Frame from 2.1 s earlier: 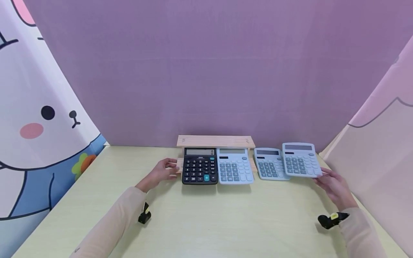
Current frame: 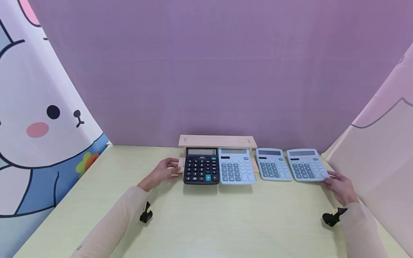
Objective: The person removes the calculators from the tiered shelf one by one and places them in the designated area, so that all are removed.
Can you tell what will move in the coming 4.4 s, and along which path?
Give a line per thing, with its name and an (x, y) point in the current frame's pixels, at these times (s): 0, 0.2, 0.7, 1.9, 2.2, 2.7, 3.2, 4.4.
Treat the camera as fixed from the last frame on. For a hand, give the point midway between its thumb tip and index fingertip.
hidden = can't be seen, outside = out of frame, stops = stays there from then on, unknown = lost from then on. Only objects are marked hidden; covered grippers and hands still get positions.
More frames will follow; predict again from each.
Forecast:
right hand: (321, 176) (322, 177) (322, 177) (322, 178) (323, 178) (325, 178) (315, 174) (279, 177)

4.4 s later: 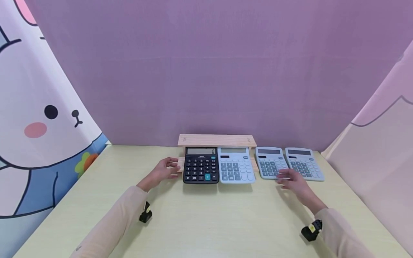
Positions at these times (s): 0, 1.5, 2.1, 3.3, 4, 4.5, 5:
light blue calculator: (236, 166) (236, 166) (236, 165) (237, 167) (240, 167) (245, 168) (254, 171)
right hand: (278, 176) (253, 178) (252, 177) (253, 179) (256, 181) (262, 182) (271, 185)

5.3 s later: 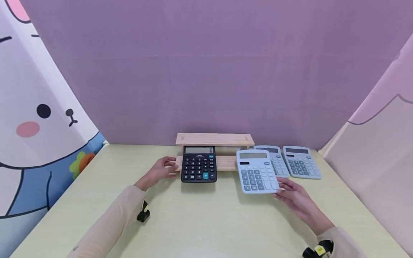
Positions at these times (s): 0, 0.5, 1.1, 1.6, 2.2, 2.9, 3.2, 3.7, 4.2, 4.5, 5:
light blue calculator: (257, 171) (266, 174) (277, 178) (281, 182) (282, 185) stops
right hand: (274, 185) (285, 188) (297, 193) (302, 197) stops

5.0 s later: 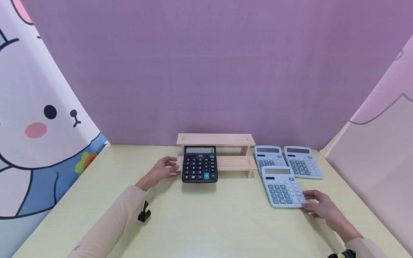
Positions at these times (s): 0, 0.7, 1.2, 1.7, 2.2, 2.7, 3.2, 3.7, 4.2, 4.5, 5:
right hand: (303, 200) (304, 200) (301, 193) (285, 189) (268, 185) (250, 185) (235, 185) (221, 182) (215, 177) stops

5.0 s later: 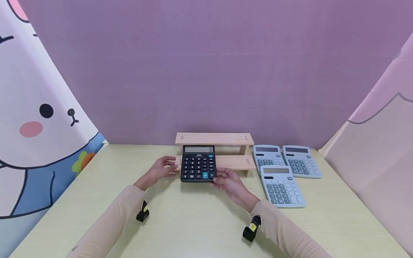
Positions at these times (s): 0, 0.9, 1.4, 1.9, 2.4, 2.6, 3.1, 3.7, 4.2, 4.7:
black calculator: (198, 163) (200, 165) (202, 166) (203, 168) (205, 168) (207, 167) (214, 168) (227, 169) (239, 170) (252, 169)
right hand: (213, 176) (215, 177) (216, 179) (219, 180) (222, 180) (223, 180) (230, 181) (244, 183) (256, 184) (268, 183)

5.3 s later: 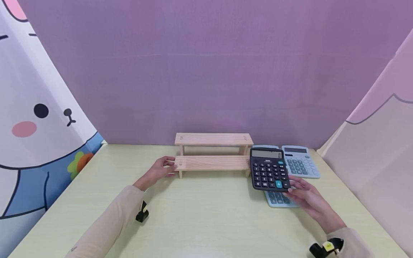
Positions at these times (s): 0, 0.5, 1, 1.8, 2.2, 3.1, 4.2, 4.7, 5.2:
black calculator: (269, 169) (284, 171) (295, 174) (312, 179) (318, 182) (317, 186) (316, 185) hidden hidden
right hand: (287, 184) (303, 187) (316, 190) (336, 196) (343, 199) stops

